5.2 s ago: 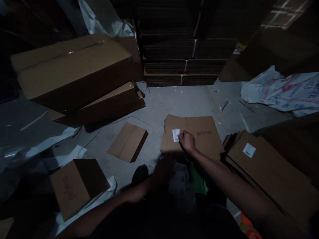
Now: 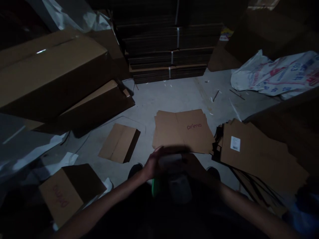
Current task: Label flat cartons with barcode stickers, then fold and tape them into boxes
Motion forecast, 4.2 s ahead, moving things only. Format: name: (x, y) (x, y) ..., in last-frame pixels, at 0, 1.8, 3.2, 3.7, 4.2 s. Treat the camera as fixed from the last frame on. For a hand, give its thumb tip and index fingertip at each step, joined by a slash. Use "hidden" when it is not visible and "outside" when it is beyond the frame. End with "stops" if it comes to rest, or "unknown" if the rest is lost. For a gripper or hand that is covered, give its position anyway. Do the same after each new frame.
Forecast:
strip of barcode labels: (172, 164) (170, 169) (173, 171) (172, 168) (170, 168)
flat brown prima carton: (182, 131) (182, 131) (207, 120) (262, 158) (262, 158)
white barcode sticker: hidden (169, 130) (177, 128) (232, 144) (232, 144)
left hand: (171, 164)/(172, 151) (165, 167)/(163, 158) (168, 171)/(171, 159) (169, 170)/(169, 173) (169, 160)/(172, 154)
right hand: (175, 161)/(176, 164) (169, 128)/(171, 131) (239, 124)/(235, 121) (171, 158)/(166, 152) (171, 157)/(171, 156)

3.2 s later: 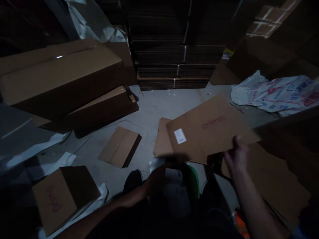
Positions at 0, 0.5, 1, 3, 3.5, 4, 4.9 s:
strip of barcode labels: (173, 181) (173, 177) (171, 176) (171, 175) (172, 174) (181, 169) (166, 175)
flat brown prima carton: (209, 130) (264, 172) (264, 172) (264, 172) (264, 172) hidden hidden
flat brown prima carton: (163, 138) (163, 138) (163, 138) (182, 138) (197, 137) (258, 169) (258, 169)
white barcode sticker: (180, 136) (234, 157) (234, 157) (234, 157) hidden hidden hidden
white barcode sticker: hidden hidden hidden (169, 138) (181, 137) (235, 148) (235, 148)
left hand: (169, 180)/(172, 168) (169, 178)/(169, 182) (171, 168)/(173, 162) (164, 172)/(165, 156) (164, 168)/(169, 161) (175, 161)/(170, 169) (171, 164)/(168, 151)
right hand: (241, 137)/(237, 134) (173, 166)/(168, 159) (173, 165)/(172, 164) (206, 140)/(213, 133) (236, 142)/(238, 137) (244, 155)/(241, 144) (171, 158)/(172, 159)

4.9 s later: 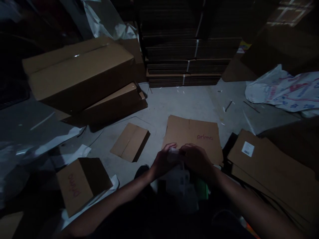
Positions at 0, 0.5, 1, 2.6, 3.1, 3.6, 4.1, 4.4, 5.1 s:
strip of barcode labels: (175, 171) (174, 173) (174, 178) (176, 178) (183, 174) (183, 171) (179, 172) (183, 174) (180, 174)
flat brown prima carton: (193, 138) (193, 138) (193, 138) (198, 133) (275, 172) stops
white barcode sticker: hidden (180, 146) (178, 133) (177, 132) (249, 148) stops
white barcode sticker: hidden hidden hidden hidden hidden hidden hidden (192, 144) (184, 134)
left hand: (180, 161)/(178, 148) (176, 162)/(173, 162) (169, 165)/(168, 155) (174, 166)/(171, 170) (182, 173)/(178, 178) (183, 161)/(183, 154) (183, 161)/(181, 154) (182, 172)/(176, 172) (176, 169)/(177, 154)
right hand: (180, 155)/(181, 156) (183, 142)/(184, 144) (179, 130)/(180, 133) (231, 143)/(230, 141) (202, 157)/(198, 148) (185, 158)/(181, 155) (183, 157)/(182, 159) (196, 142)/(196, 144) (187, 133)/(187, 134)

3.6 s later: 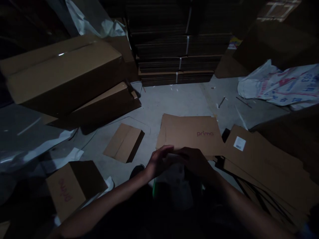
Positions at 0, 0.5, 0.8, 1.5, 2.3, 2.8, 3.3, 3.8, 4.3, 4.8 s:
strip of barcode labels: (174, 169) (171, 171) (176, 172) (173, 173) (172, 174) (174, 168) (176, 168) (172, 169) (172, 170) (170, 163)
flat brown prima carton: (193, 135) (193, 135) (193, 135) (193, 135) (190, 135) (219, 147) (265, 166) stops
white barcode sticker: hidden hidden (183, 143) (177, 133) (177, 132) (206, 139) (242, 148) stops
left hand: (175, 159)/(175, 153) (174, 160)/(173, 152) (175, 170)/(169, 171) (170, 168)/(171, 152) (167, 168)/(170, 154) (172, 165)/(168, 170) unknown
right hand: (175, 157)/(172, 154) (175, 156)/(174, 157) (187, 140)/(187, 142) (180, 131)/(180, 133) (213, 133)/(222, 129) unknown

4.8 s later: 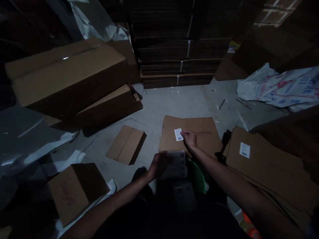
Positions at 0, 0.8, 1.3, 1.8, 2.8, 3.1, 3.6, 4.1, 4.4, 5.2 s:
strip of barcode labels: (174, 165) (173, 159) (172, 155) (171, 160) (172, 148) (173, 157) (155, 162) (155, 163) (158, 164) (171, 164)
flat brown prima carton: (191, 136) hidden hidden (194, 128) (189, 138) (193, 133) (266, 167) stops
flat brown prima carton: hidden hidden hidden hidden hidden hidden (186, 147) (184, 148) (183, 141) (188, 138)
white barcode sticker: (178, 135) hidden hidden (172, 126) (176, 128) (173, 126) (246, 150) stops
left hand: (174, 158)/(170, 162) (173, 147)/(170, 147) (170, 142)/(168, 142) (169, 150)/(167, 150) (169, 128)/(167, 131) (173, 139)/(171, 141) (162, 151)/(162, 152) (163, 143)/(165, 144) (152, 148)/(148, 151) (170, 154)/(168, 149)

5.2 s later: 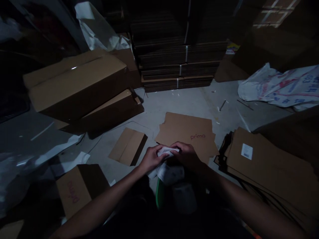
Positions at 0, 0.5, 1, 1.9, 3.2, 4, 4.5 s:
strip of barcode labels: (169, 165) (168, 172) (164, 169) (166, 174) (176, 163) (184, 162) (189, 161)
flat brown prima carton: (189, 121) (189, 121) (189, 121) (189, 121) (189, 121) (188, 138) (187, 128)
white barcode sticker: hidden hidden (175, 138) (172, 140) (244, 149) stops
left hand: (169, 154)/(167, 150) (165, 162)/(166, 152) (158, 160)/(157, 165) (160, 169)/(159, 173) (173, 157)/(173, 158) (165, 139)/(162, 135) (178, 147)/(170, 130)
right hand: (171, 152)/(170, 150) (166, 158)/(167, 159) (177, 137)/(178, 139) (173, 140)/(175, 139) (270, 163)/(271, 158) unknown

